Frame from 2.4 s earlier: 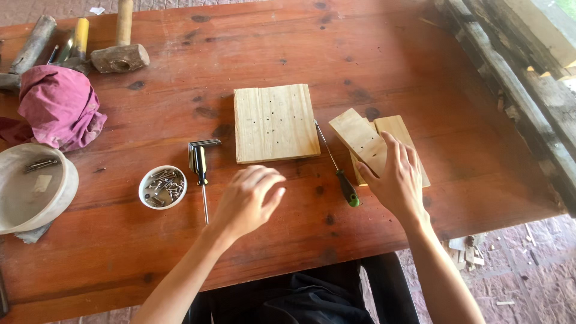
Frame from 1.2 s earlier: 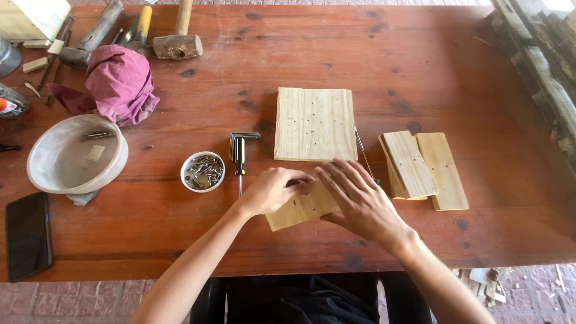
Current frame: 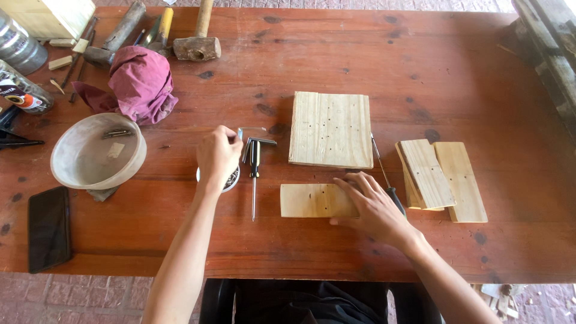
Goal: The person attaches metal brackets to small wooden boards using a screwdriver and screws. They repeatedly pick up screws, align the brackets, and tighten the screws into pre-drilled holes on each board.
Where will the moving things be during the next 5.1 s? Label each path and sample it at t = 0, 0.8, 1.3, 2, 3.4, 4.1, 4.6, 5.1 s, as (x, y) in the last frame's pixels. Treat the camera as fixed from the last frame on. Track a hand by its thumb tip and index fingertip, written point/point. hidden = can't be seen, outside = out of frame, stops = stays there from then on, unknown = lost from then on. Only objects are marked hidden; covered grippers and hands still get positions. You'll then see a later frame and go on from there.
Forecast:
metal L-bracket: (239, 135) (326, 193) (325, 194) (325, 194) (326, 189) stops
black and yellow screwdriver: (255, 173) (255, 173) (255, 173) (255, 173) (255, 173) (252, 180) (362, 200) (398, 187)
small metal screw: hidden hidden hidden hidden hidden (210, 171) (301, 204) (312, 205)
left hand: (236, 139)/(235, 139) (319, 206)/(315, 182) (321, 208)/(314, 184) (321, 207)/(315, 184) (228, 175)/(228, 173) (219, 173)/(221, 165) (314, 210)/(314, 204) (328, 212)/(333, 204)
right hand: (333, 225)/(335, 182) (324, 187)/(323, 181) (322, 186)/(321, 179) (322, 186)/(322, 179) (273, 198)/(268, 190) (254, 183)/(245, 185) (368, 211)/(360, 192) (415, 186)/(415, 167)

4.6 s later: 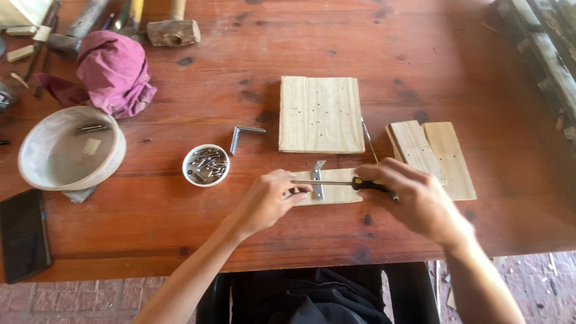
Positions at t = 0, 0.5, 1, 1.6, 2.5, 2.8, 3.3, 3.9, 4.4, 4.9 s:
black and yellow screwdriver: (356, 184) (392, 168) (350, 170) (341, 163) (347, 161) (353, 160) (343, 164) stops
small metal screw: (293, 191) (305, 192) (312, 192) (321, 194) hidden hidden hidden hidden hidden hidden
left hand: (307, 197)/(306, 191) (321, 198)/(326, 190) (321, 199)/(325, 190) (319, 197)/(328, 179) (360, 168)/(352, 137) (366, 164)/(365, 146) (361, 176)/(353, 149) (361, 165)/(362, 142) (344, 153)/(359, 142) (348, 157)/(365, 141)
right hand: (362, 194)/(353, 175) (409, 166)/(409, 147) (357, 168)/(355, 152) (332, 174)/(331, 150) (325, 184)/(334, 170) (329, 191)/(341, 179) (323, 185)/(334, 172) (321, 175)/(334, 163) (319, 186)/(326, 171) (323, 187)/(331, 179)

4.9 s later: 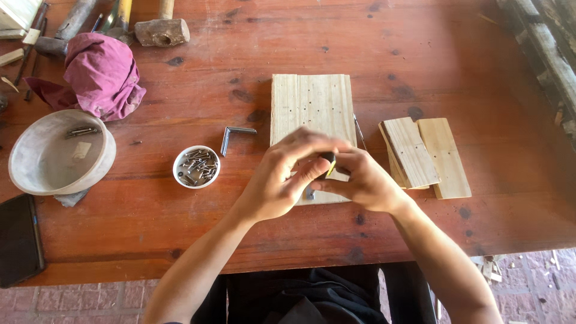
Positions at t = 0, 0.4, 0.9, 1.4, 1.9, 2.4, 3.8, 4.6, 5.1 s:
left hand: (329, 158)/(347, 141) (338, 170)/(332, 150) (320, 161)/(328, 142) (332, 163)/(344, 159) (335, 167)/(332, 153) (325, 153)/(341, 150) (317, 152)/(331, 148) (320, 152)/(335, 152) (332, 156)/(338, 148)
right hand: (310, 188)/(318, 179) (307, 170)/(324, 165) (296, 186)/(305, 167) (306, 193)/(312, 184) (299, 175)/(313, 163) (308, 187)/(317, 175) (305, 180)/(314, 173) (313, 179)/(315, 170) (300, 169)/(317, 159)

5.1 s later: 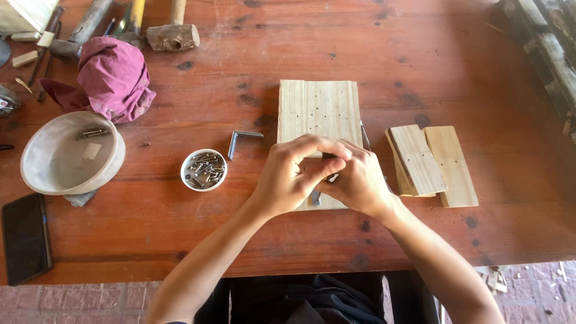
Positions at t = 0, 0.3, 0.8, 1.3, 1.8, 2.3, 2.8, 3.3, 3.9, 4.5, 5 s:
small pre-drilled wooden board: (315, 194) (315, 194) (315, 194) (315, 194) (315, 194) (315, 194) (315, 194) (314, 176) (300, 147) (300, 154) (300, 153)
metal L-bracket: (316, 196) (316, 196) (316, 196) (316, 196) (316, 196) (316, 196) (316, 196) (320, 170) (296, 143) (303, 151) (306, 152)
black and yellow screwdriver: (328, 166) (334, 169) (332, 167) (330, 159) (333, 174) (334, 162) (339, 181) (352, 195) (347, 182) (354, 178) (357, 178)
left hand: (342, 162)/(349, 155) (335, 155)/(359, 156) (345, 168)/(345, 159) (340, 167)/(332, 145) (333, 163)/(349, 162) (347, 160)/(354, 147) (299, 183)/(307, 159) (307, 201)/(301, 165) (297, 163)/(284, 142) (299, 162)/(295, 151) (296, 160)/(295, 146)
right hand: (308, 174)/(326, 165) (315, 188)/(325, 178) (315, 178)/(330, 167) (310, 174)/(327, 171) (321, 188)/(328, 175) (314, 176)/(330, 169) (320, 200)/(325, 184) (348, 210)/(345, 192) (357, 200)/(343, 174) (365, 192)/(362, 177) (353, 188)/(361, 183)

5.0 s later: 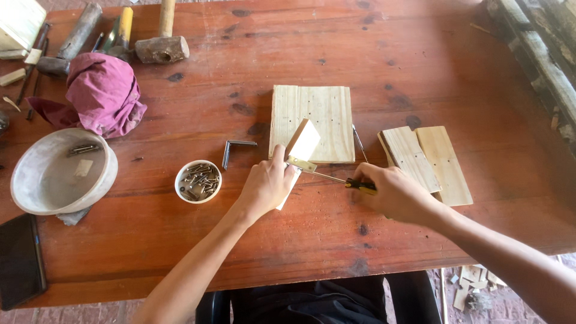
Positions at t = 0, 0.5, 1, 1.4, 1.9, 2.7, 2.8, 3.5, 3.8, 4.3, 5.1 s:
black and yellow screwdriver: (352, 184) (353, 185) (347, 177) (350, 184) (352, 186) (337, 188) (334, 187) (346, 177) (346, 176) (347, 170) (344, 177)
right hand: (348, 194)/(356, 189) (347, 182)/(356, 202) (364, 184)/(360, 182) (343, 183)/(350, 203) (347, 192)/(349, 204) (366, 199)/(356, 194) (359, 199)/(351, 192) (348, 185)/(356, 191) (351, 185)/(355, 179) (345, 181)/(357, 187) (362, 186)/(363, 183)

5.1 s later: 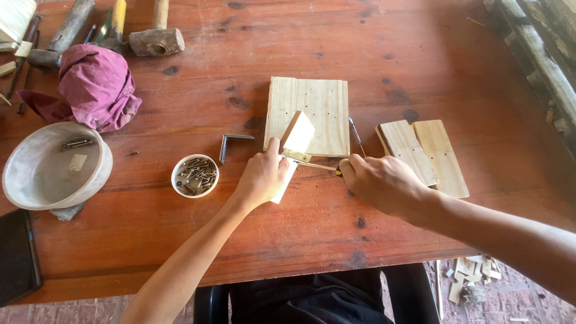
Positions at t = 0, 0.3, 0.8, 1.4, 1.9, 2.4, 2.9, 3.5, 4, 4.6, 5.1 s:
small pre-drilled wooden board: (291, 155) (291, 155) (289, 155) (290, 156) (290, 156) (300, 183) (298, 187) (301, 184) (293, 187) stops
metal L-bracket: (294, 155) (295, 154) (290, 153) (295, 157) (294, 155) (297, 177) (298, 180) (299, 175) (293, 178) (292, 169) (292, 169)
black and yellow screwdriver: (341, 170) (345, 170) (343, 168) (342, 165) (349, 166) (370, 138) (328, 173) (343, 166) (337, 170) stops
left hand: (285, 162)/(280, 152) (285, 161)/(281, 152) (283, 160)/(279, 153) (286, 162)/(284, 151) (284, 162)/(281, 153) (303, 192)/(304, 174) (301, 190)/(299, 170) (296, 188)/(296, 166) (291, 187)/(288, 169) (195, 184)/(197, 177) (208, 177)/(207, 177)
right hand: (359, 178)/(360, 176) (341, 178)/(350, 186) (346, 176)/(354, 171) (347, 177)/(360, 174) (341, 177)/(348, 185) (363, 161)/(368, 145) (322, 202)/(320, 156) (342, 174)/(343, 158) (336, 179)/(340, 162) (246, 211)/(249, 201) (258, 207)/(260, 199)

